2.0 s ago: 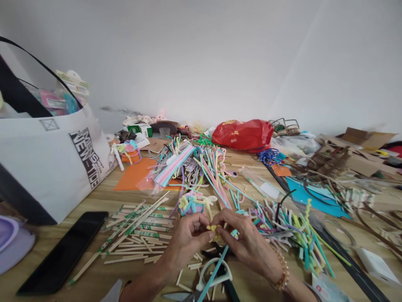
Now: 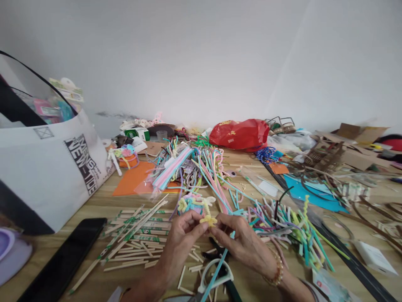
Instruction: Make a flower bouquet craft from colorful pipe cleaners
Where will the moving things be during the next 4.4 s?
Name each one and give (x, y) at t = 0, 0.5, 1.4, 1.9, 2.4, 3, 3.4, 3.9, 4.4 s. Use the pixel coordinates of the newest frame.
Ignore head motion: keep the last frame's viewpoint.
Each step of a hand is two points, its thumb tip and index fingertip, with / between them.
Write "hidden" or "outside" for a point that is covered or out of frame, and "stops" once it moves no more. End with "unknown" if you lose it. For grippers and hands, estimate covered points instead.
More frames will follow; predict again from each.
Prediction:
small yellow pipe cleaner flower: (209, 221) (210, 226) (210, 220) (215, 220) (213, 227) (212, 233) (213, 224) stops
left hand: (212, 224)/(208, 228) (210, 229)/(210, 234) (209, 220)/(209, 225) (212, 223)/(213, 234) (219, 231)/(216, 235) (217, 234)/(212, 241) (219, 236)/(215, 236) (218, 229)/(214, 235) (214, 225)/(211, 229)
right hand: (211, 230)/(217, 241) (208, 229)/(218, 248) (218, 217)/(220, 231) (217, 218)/(218, 224) (215, 223)/(216, 228) (213, 229)/(215, 236) (215, 224)/(217, 231) (215, 223)/(213, 224) (214, 225)/(214, 231)

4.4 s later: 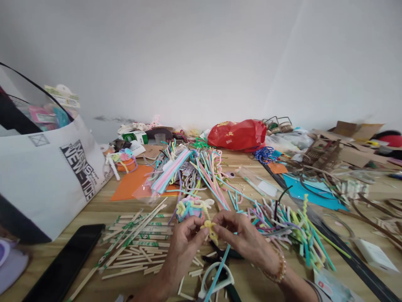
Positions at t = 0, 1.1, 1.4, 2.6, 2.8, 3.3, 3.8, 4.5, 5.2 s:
small yellow pipe cleaner flower: (209, 226) (210, 222) (209, 220) (216, 231) (215, 233) (210, 217) (209, 219) (206, 217) (205, 222)
left hand: (213, 228)/(210, 232) (218, 226)/(212, 230) (218, 220)/(210, 227) (218, 228)/(217, 234) (217, 228)/(216, 233) (211, 220)/(211, 218) (209, 221)/(208, 225) (209, 222)/(206, 220) (209, 227)/(206, 228)
right hand: (213, 228)/(213, 234) (215, 223)/(214, 226) (214, 218)/(213, 222) (214, 224)/(212, 229) (213, 223)/(210, 229) (212, 223)/(215, 228) (213, 224)/(215, 230) (212, 222)/(213, 231) (211, 223)/(217, 236)

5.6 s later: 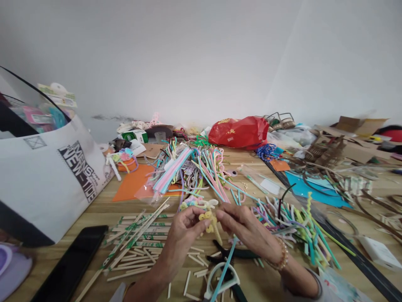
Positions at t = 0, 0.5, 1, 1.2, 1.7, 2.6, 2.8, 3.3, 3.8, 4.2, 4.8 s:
small yellow pipe cleaner flower: (209, 220) (213, 219) (211, 220) (211, 221) (212, 229) (214, 216) (215, 216) (224, 235) (219, 236) (215, 225) (213, 222)
left hand: (213, 220)/(209, 219) (213, 219)/(211, 219) (216, 224)/(212, 223) (216, 226)/(212, 227) (216, 228)/(210, 231) (218, 225)/(222, 233) (218, 225)/(222, 231) (229, 241)/(225, 243) (225, 239)/(224, 245) (220, 237)/(218, 244) (194, 219)/(183, 199)
right hand: (216, 215)/(224, 231) (218, 219)/(218, 223) (217, 222)/(217, 226) (216, 224)/(215, 227) (214, 226)/(212, 231) (218, 211)/(221, 217) (218, 212)/(221, 217) (227, 233)/(224, 235) (222, 232)/(224, 238) (216, 224)/(220, 230) (216, 220)/(221, 225)

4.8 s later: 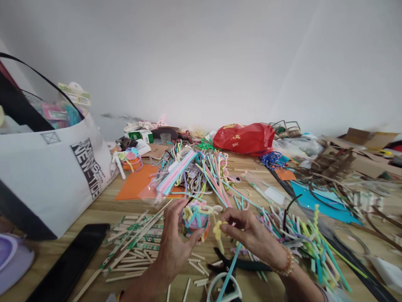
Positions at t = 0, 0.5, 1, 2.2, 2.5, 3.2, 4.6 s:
small yellow pipe cleaner flower: (218, 229) (216, 233) (216, 239) (206, 262) (205, 257) (212, 243) (208, 232)
left hand: (198, 224)/(188, 203) (200, 224)/(191, 201) (198, 227)/(193, 199) (197, 223)/(190, 196) (196, 223)/(190, 197) (196, 225)/(193, 197) (206, 228)/(203, 199)
right hand: (221, 227)/(225, 232) (220, 231)/(219, 232) (223, 235)/(221, 241) (212, 259)/(204, 264) (211, 252)/(205, 256) (217, 244)/(204, 234) (218, 237)/(215, 242)

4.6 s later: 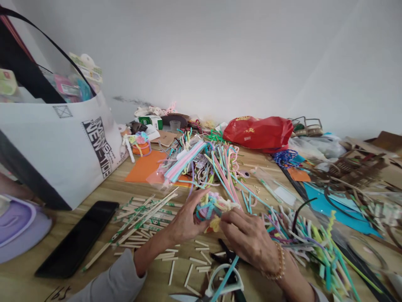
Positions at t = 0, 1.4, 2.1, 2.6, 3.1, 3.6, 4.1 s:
small yellow pipe cleaner flower: (215, 224) (216, 214) (212, 223) (214, 222) stops
right hand: (226, 230)/(222, 234) (223, 216)/(223, 218) (221, 232)/(216, 232) (222, 231)/(217, 230) (225, 225)/(217, 225) stops

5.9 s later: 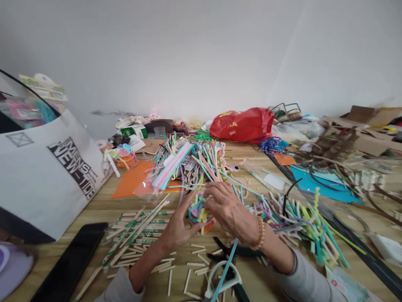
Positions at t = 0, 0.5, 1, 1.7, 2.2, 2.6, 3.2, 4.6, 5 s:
small yellow pipe cleaner flower: (203, 216) (203, 217) (203, 216) (203, 216) (203, 211) (207, 214) (209, 207) stops
left hand: (203, 223)/(198, 190) (202, 222)/(199, 191) (203, 222)/(198, 191) (203, 222)/(199, 191) (203, 218)/(197, 189) (203, 217)/(197, 189) (209, 215)/(208, 187) (204, 209)/(203, 185) (203, 207)/(201, 183)
right hand: (206, 208)/(205, 212) (206, 211)/(206, 215) (207, 212)/(204, 211) (206, 209)/(207, 213) (207, 208)/(207, 207) (216, 206)/(215, 207) (213, 204)/(211, 204) (211, 203)/(208, 204) (213, 204)/(214, 199)

